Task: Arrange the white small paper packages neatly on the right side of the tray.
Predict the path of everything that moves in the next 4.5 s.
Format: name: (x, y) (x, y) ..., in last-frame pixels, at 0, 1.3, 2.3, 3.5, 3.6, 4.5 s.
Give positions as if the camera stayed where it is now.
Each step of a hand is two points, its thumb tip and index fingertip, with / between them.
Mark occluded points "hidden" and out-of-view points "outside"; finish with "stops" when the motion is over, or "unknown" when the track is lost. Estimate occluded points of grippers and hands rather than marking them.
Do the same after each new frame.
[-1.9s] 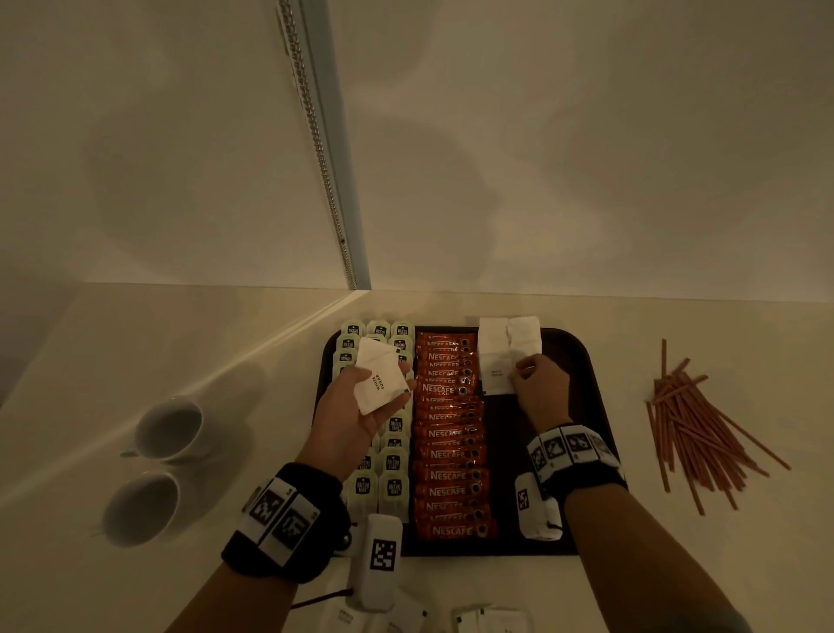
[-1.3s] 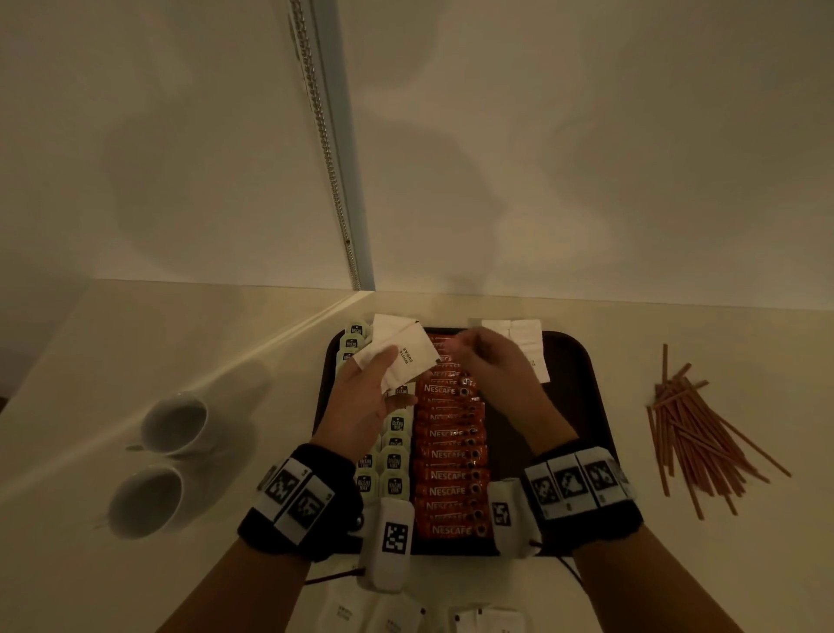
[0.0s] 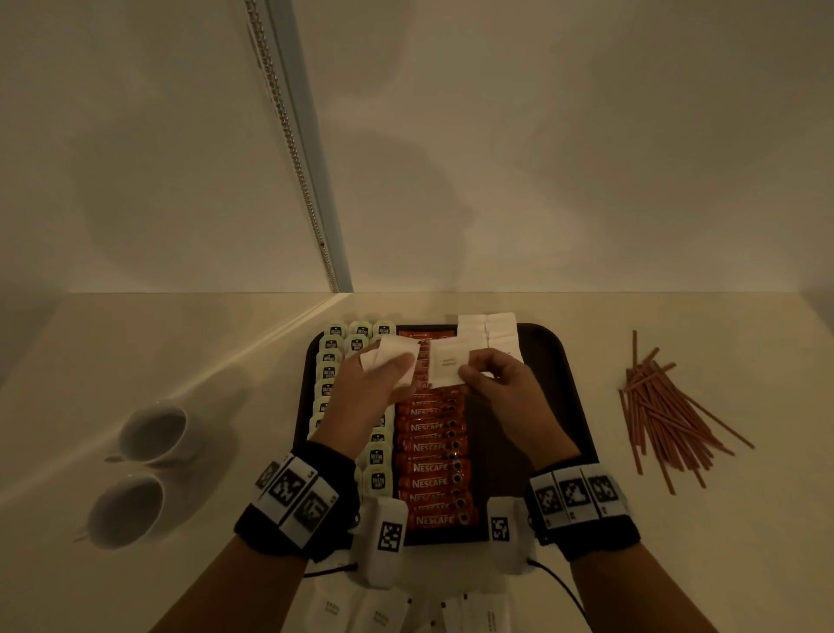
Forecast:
white sugar packet: (450, 362) hidden (477, 376) hidden hidden hidden
white sugar packet: hidden (408, 367) (484, 343) hidden hidden (476, 379)
white sugar packet: hidden hidden (370, 361) (408, 358) (407, 357) (527, 367)
left hand: (408, 358)/(411, 346) (403, 363)/(407, 352) (362, 347)/(375, 340) (402, 350)/(403, 336) (405, 343)/(401, 327) (339, 437)/(353, 427)
right hand: (466, 370)/(465, 365) (420, 342)/(411, 332) (499, 350)/(498, 341) (424, 336)/(416, 334) (421, 340)/(414, 340) (538, 372)/(538, 367)

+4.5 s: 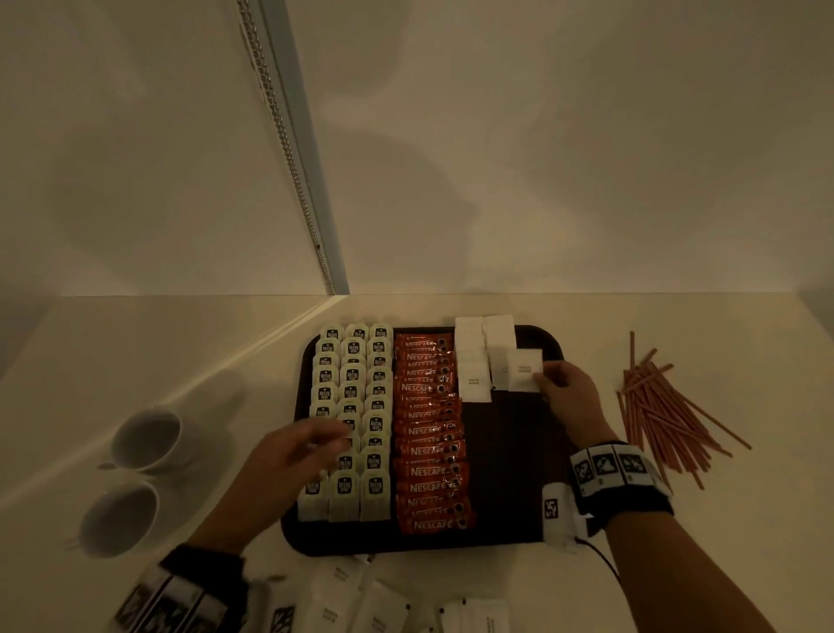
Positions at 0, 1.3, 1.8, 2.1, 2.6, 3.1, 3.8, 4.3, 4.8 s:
white sugar packet: (525, 369) (507, 372) stops
handful of white sugar packets: hidden outside outside outside outside (385, 503) (375, 406) (379, 395) (353, 419)
white sugar packet: hidden hidden hidden hidden hidden hidden (435, 397) (432, 398) (488, 396)
left hand: (336, 442)/(350, 432) outside outside outside (235, 606)/(254, 602) (380, 447)/(427, 451) (414, 410)/(407, 379) (406, 395)/(403, 374) (342, 396)/(371, 380)
right hand: (536, 374)/(536, 369) outside/(442, 592) outside/(444, 599) outside/(469, 607) outside/(472, 596) (378, 521)/(374, 446) (444, 411)/(438, 389) (443, 415)/(437, 405) (498, 405)/(505, 397)

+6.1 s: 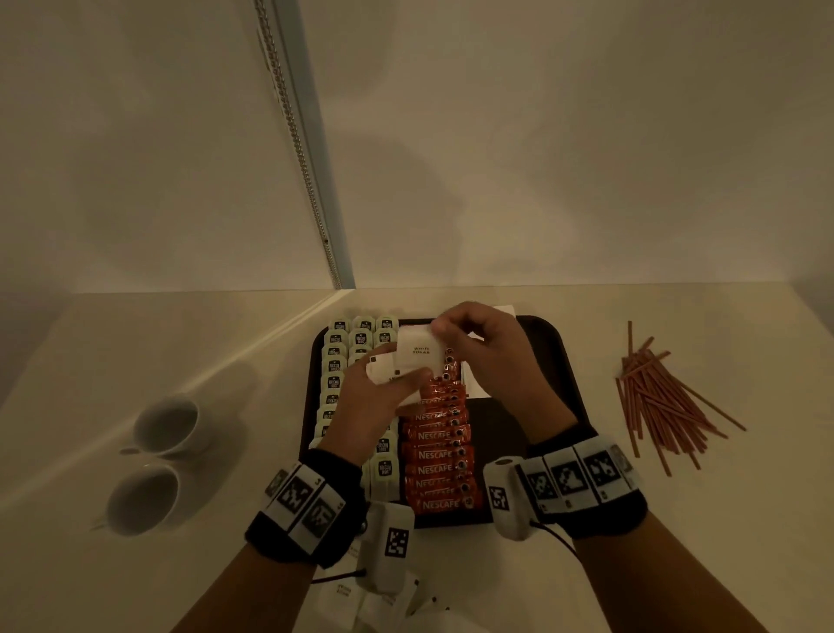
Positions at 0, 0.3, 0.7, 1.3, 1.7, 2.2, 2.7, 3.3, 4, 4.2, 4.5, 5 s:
white sugar packet: (421, 350) (440, 339) (525, 368) (511, 374) (511, 374) (511, 374) hidden hidden hidden hidden hidden hidden
white sugar packet: hidden hidden hidden hidden (416, 370) (424, 348) (454, 349) (485, 385) hidden hidden hidden (481, 386)
white sugar packet: hidden hidden hidden hidden hidden (372, 343) (373, 345) (358, 382) (416, 362) (422, 351) (434, 362) (525, 384)
left hand: (427, 370)/(414, 346) (431, 366)/(425, 344) (361, 356)/(387, 349) (368, 363)/(386, 357) (408, 363)/(409, 353) (402, 337)/(399, 328) (392, 335)/(394, 333) (344, 351)/(374, 359) (409, 355)/(410, 343) (413, 347)/(415, 335) (425, 355)/(419, 340) (281, 498)/(294, 493)
right hand: (433, 325)/(433, 326) (450, 341)/(446, 335) (540, 370)/(540, 363) (524, 374)/(531, 374) (424, 351)/(419, 348) (419, 366)/(418, 343) (467, 358)/(462, 351) (497, 388)/(502, 381) (428, 352)/(422, 349) (437, 358)/(428, 348) (445, 371)/(440, 366) (537, 389)/(542, 383)

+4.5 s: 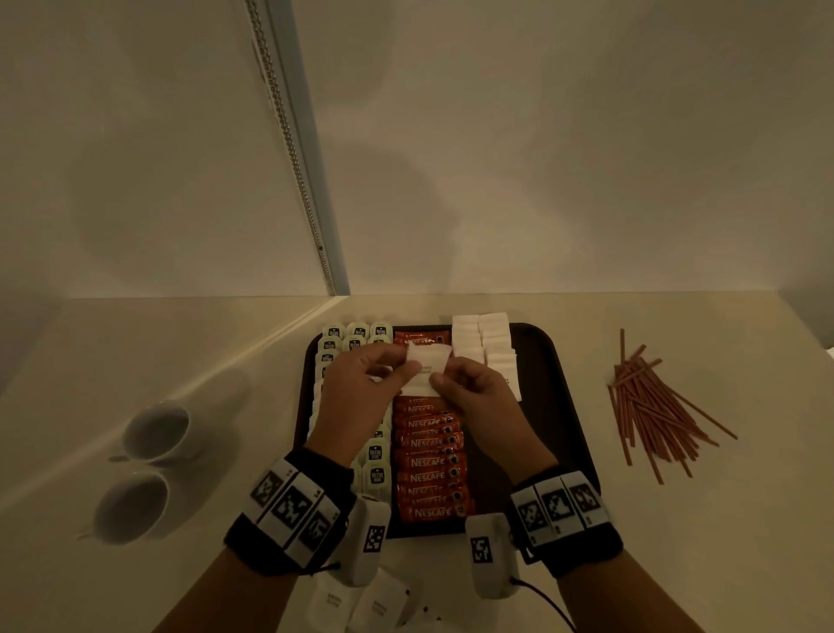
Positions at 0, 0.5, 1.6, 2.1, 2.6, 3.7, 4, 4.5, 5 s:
white sugar packet: (426, 369) (518, 391) (506, 382) stops
thick bunch of white sugar packets: hidden hidden outside (421, 607) (441, 532) (391, 379) (382, 366) (378, 359) (372, 360)
white sugar packet: hidden hidden hidden hidden hidden (407, 382) (413, 387) (428, 364) (449, 361)
left hand: (416, 362)/(411, 347) (271, 506)/(284, 500) outside/(244, 629) outside (323, 545)/(330, 524) (390, 367)/(410, 356) (399, 363)/(404, 351) (413, 359)/(403, 335) (402, 361)/(401, 343)
right hand: (437, 378)/(432, 374) (529, 396)/(535, 391) outside/(402, 596) outside/(407, 572) (439, 571)/(427, 500) (415, 350)/(400, 340) (424, 358)/(418, 337) (420, 392)/(425, 356) (460, 375)/(457, 370)

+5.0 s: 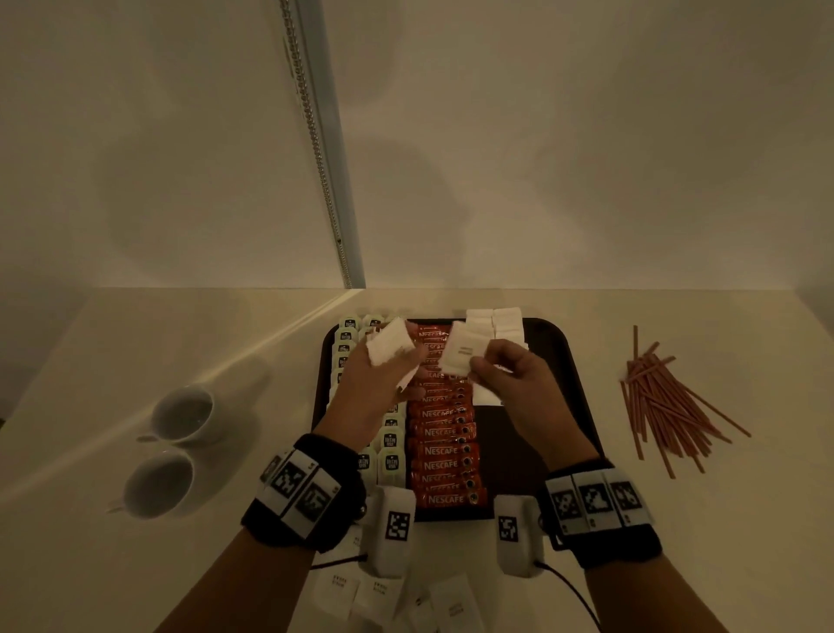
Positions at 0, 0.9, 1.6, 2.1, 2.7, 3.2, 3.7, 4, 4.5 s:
thick bunch of white sugar packets: (391, 347) (370, 372) (389, 359) (371, 378) (387, 367) (372, 341) (377, 353) (362, 370) (370, 373)
white sugar packet: (465, 350) (488, 394) (487, 399) (487, 399) (487, 399) (487, 399) (487, 399) hidden hidden
white sugar packet: hidden hidden (455, 352) (530, 391) (519, 392) hidden hidden hidden hidden
white sugar packet: hidden hidden hidden hidden hidden (422, 343) (470, 346) (507, 399) (488, 404)
left hand: (420, 348)/(420, 331) (375, 367)/(383, 349) (411, 354)/(413, 343) (367, 364)/(383, 349) (384, 361)/(390, 348) (411, 345)/(403, 334) (392, 343)/(404, 334) (366, 361)/(382, 349) (374, 363)/(383, 353)
right hand: (476, 364)/(473, 359) (500, 396)/(509, 391) (463, 359)/(460, 353) (540, 395)/(544, 386) (511, 374)/(523, 365) (441, 344)/(436, 343) (480, 357)/(483, 361) (515, 403)/(518, 394) (499, 407)/(511, 402)

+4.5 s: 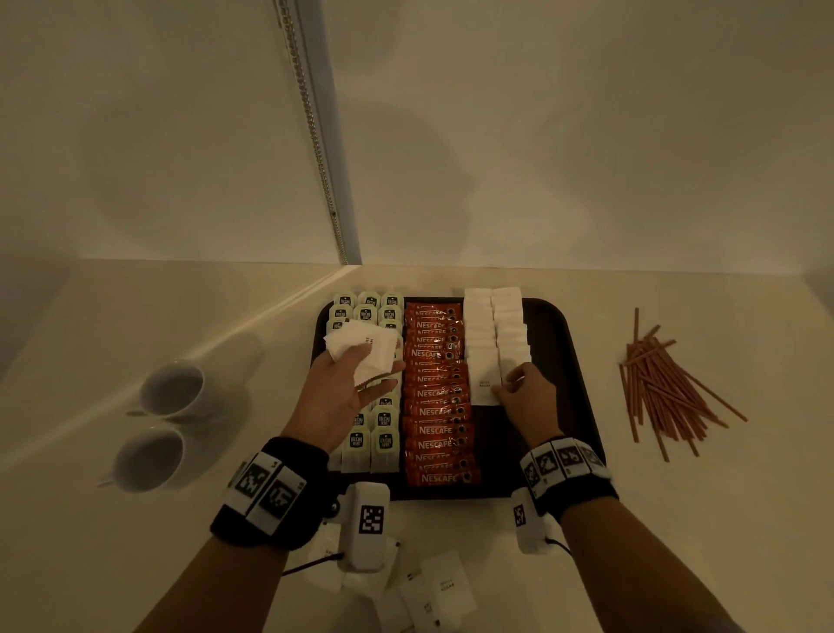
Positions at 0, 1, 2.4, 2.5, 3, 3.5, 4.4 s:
thick bunch of white sugar packets: (364, 351) (393, 357) (365, 360) (367, 358) (388, 352) hidden hidden
white sugar packet: hidden (445, 354) (520, 383) (519, 383) hidden hidden hidden
white sugar packet: hidden hidden hidden hidden (420, 353) (422, 348) (496, 399)
white sugar packet: hidden hidden hidden hidden hidden (376, 336) (367, 366)
left hand: (369, 341)/(377, 330) (416, 350)/(420, 338) (356, 346)/(374, 339) (357, 348)/(377, 338) (411, 342)/(416, 340) (408, 333)/(400, 324) (363, 355)/(365, 347)
right hand: (496, 388)/(508, 382) (435, 330)/(431, 300) (529, 388)/(540, 378) (528, 388)/(541, 377) (427, 329)/(420, 316) (425, 350)/(426, 336) (507, 402)/(514, 396)

